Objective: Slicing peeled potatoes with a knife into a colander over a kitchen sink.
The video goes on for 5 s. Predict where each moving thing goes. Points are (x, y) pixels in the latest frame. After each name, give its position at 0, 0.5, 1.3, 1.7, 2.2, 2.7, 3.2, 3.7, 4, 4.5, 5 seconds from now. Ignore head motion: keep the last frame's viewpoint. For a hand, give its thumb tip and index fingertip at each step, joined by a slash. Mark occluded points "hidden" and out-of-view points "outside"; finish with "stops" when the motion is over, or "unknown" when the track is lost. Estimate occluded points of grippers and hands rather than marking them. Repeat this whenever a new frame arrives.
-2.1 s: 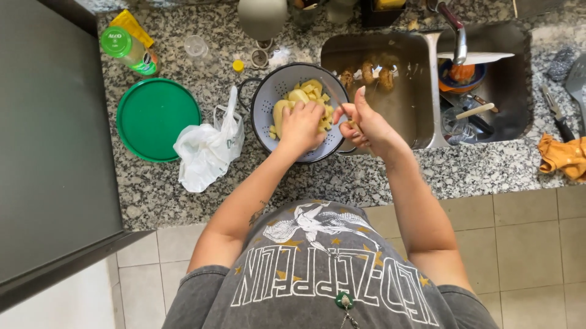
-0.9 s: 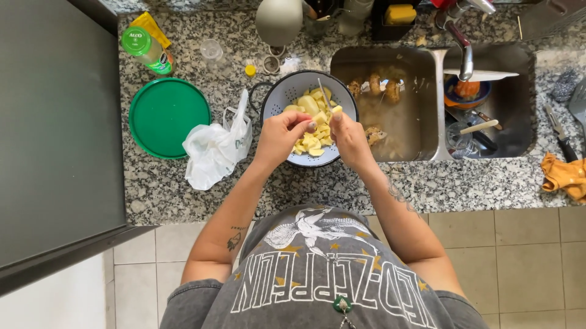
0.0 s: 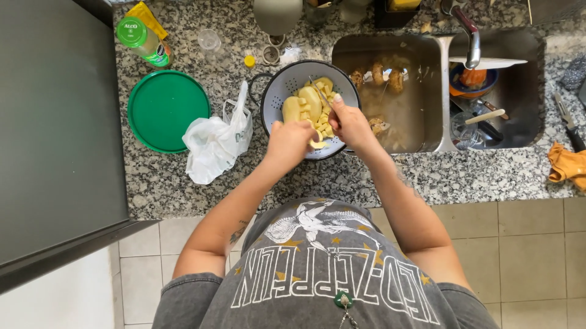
small kitchen knife: (327, 101) (355, 98) (324, 106) (316, 104) (356, 102) (364, 98) (360, 97) (314, 95) (307, 100) (310, 99) (318, 97)
potato slice: hidden hidden hidden hidden hidden hidden (331, 92) (313, 107) (314, 110) (315, 108) (312, 112)
left hand: (316, 143)/(315, 141) (311, 150)/(313, 144) (324, 118)/(323, 112) (321, 120)/(320, 116) (310, 106)/(309, 86) (324, 104)/(315, 88) (330, 90)/(330, 84) (314, 102)/(310, 98) (314, 105)/(311, 104) (316, 106)/(311, 97) (305, 106)/(302, 101)
right hand: (337, 96)/(334, 129) (376, 84)/(349, 119) (329, 112)/(331, 138) (322, 110)/(325, 138) (374, 88)/(349, 123) (377, 97)/(359, 121) (369, 101)/(354, 124) (317, 108)/(323, 128) (316, 116)/(319, 125) (311, 110)/(319, 135) (325, 107)/(324, 130)

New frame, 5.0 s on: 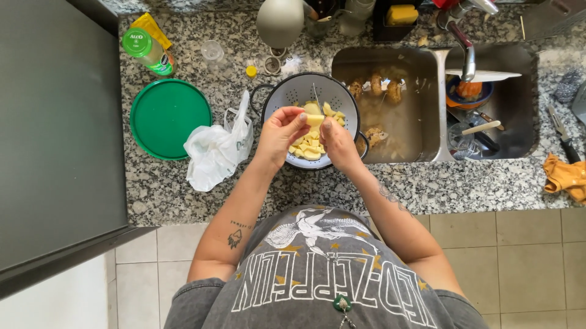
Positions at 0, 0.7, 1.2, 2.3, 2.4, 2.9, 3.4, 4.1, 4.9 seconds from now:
small kitchen knife: (320, 106) (324, 113) (306, 118) (368, 122) (366, 123) (325, 109) (319, 112) (343, 123) (327, 101)
potato slice: (313, 121) (311, 121) (303, 135) hidden hidden hidden hidden hidden hidden
left hand: (306, 114)/(303, 110) (308, 119)/(300, 118) (301, 129)/(296, 129) (327, 115)/(326, 111) (330, 101)/(332, 98) (319, 122)/(314, 114) (321, 125)/(314, 119) (326, 116)/(327, 108) (322, 123)/(318, 112)
right hand: (326, 116)/(325, 138) (336, 114)/(325, 138) (312, 127)/(310, 150) (381, 106)/(364, 137) (377, 109)/(361, 132) (329, 112)/(326, 141) (322, 120)/(319, 144) (366, 106)/(348, 141) (329, 113)/(327, 130)

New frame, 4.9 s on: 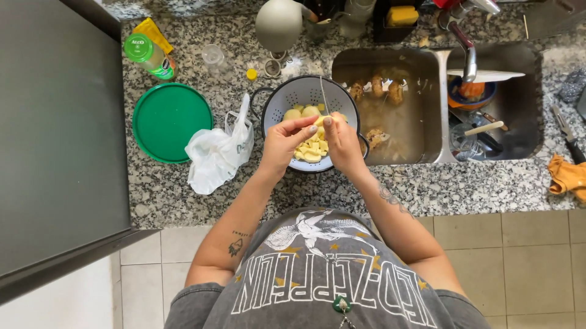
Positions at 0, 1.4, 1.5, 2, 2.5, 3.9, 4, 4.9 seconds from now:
small kitchen knife: (326, 104) (326, 101) (326, 104) (335, 96) (317, 113) (319, 107) (322, 105) (314, 108)
left hand: (320, 126)/(316, 115) (304, 118)/(303, 102) (306, 131)/(305, 124) (316, 151)/(318, 134) (315, 126)/(312, 118) stops
right hand: (328, 116)/(326, 133) (337, 99)/(340, 131) (335, 102)/(341, 132) (340, 113)/(349, 100) (314, 129)/(327, 137) (322, 117)/(321, 138) (330, 118)/(323, 138) (322, 120)/(311, 136)

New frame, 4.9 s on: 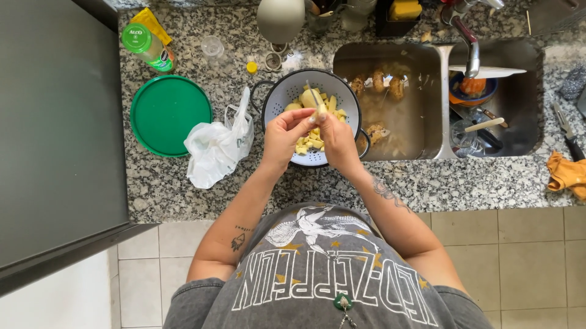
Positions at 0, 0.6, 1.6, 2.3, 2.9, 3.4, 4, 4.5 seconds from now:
small kitchen knife: (316, 101) (312, 106) (345, 99) (318, 102) (356, 96) (333, 112) (318, 105) (320, 120)
left hand: (316, 118)/(314, 109) (314, 120)/(313, 110) (334, 115)/(333, 107) (322, 121)/(312, 106) (315, 141)/(318, 138) (321, 123)/(317, 107) (320, 122)/(315, 109) (320, 118)/(324, 105)
right hand: (324, 113)/(312, 129) (319, 106)/(323, 138) (341, 111)/(344, 126) (320, 114)/(326, 130) (377, 86)/(354, 120) (319, 131)/(333, 133) (320, 129)/(331, 133) (322, 116)/(331, 144)

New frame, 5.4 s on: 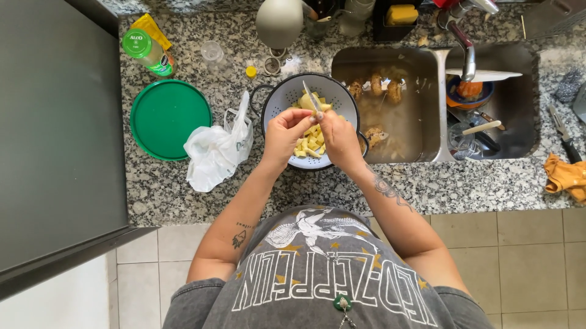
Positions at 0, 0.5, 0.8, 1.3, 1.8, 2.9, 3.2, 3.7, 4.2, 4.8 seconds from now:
small kitchen knife: (314, 102) (311, 104) (322, 116) (324, 116) (323, 108) (368, 117) (382, 129) (346, 98) (326, 108) (357, 102)
large peeled potato: (309, 101) (309, 101) (309, 101) (309, 101) (309, 101) (314, 114) (296, 91) (279, 107) (306, 125) (339, 106)
potato piece: hidden hidden (311, 153) (325, 131) (319, 120) hidden hidden hidden hidden hidden
left hand: (317, 117)/(315, 111) (319, 120)/(316, 113) (309, 158)/(311, 148) (321, 137)/(322, 127) (315, 119)/(312, 115) (318, 132)/(315, 108) (301, 92)/(291, 80) (285, 105)/(285, 99) (312, 133)/(312, 109) (350, 115)/(349, 95)
right hand: (320, 113)/(320, 128) (317, 114)/(313, 126) (335, 109)/(335, 139) (324, 130)/(332, 145) (324, 121)/(328, 141) (377, 96)/(360, 128) (364, 129)/(364, 126) (357, 106)/(358, 104) (319, 130)/(331, 130) (354, 111)/(355, 117)

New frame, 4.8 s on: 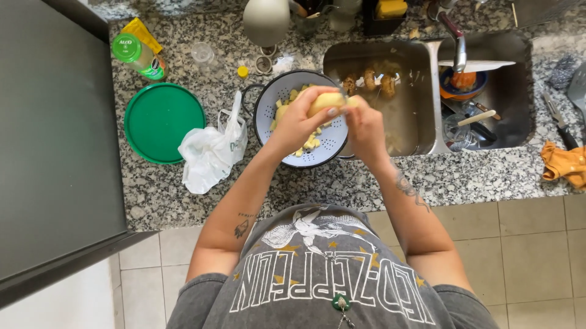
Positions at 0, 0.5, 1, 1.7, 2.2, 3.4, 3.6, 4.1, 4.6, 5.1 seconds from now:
small kitchen knife: (346, 99) (347, 93) (301, 102) (299, 99) (301, 101) (302, 100) (296, 98) (286, 112) (299, 101) (286, 114)
large peeled potato: (328, 103) (330, 116) (299, 117) (299, 118) (289, 117) (293, 122) (296, 119) (293, 115) (296, 123) (295, 117)
left hand: (339, 111)/(338, 91) (334, 110)/(340, 95) (302, 115)/(304, 102) (298, 118)/(302, 106) (285, 116)/(290, 101) (291, 120)/(296, 106) (292, 117)/(296, 106) (293, 114)/(295, 100) (298, 124)/(301, 109) (294, 116)/(295, 104)
right hand: (343, 108)/(345, 114) (333, 119)/(348, 118) (301, 125)/(312, 125) (294, 127)/(312, 128) (310, 116)/(310, 138) (289, 137)/(313, 128) (289, 131)/(311, 129) (294, 128)/(304, 139) (289, 137)/(314, 129) (295, 129)/(306, 138)

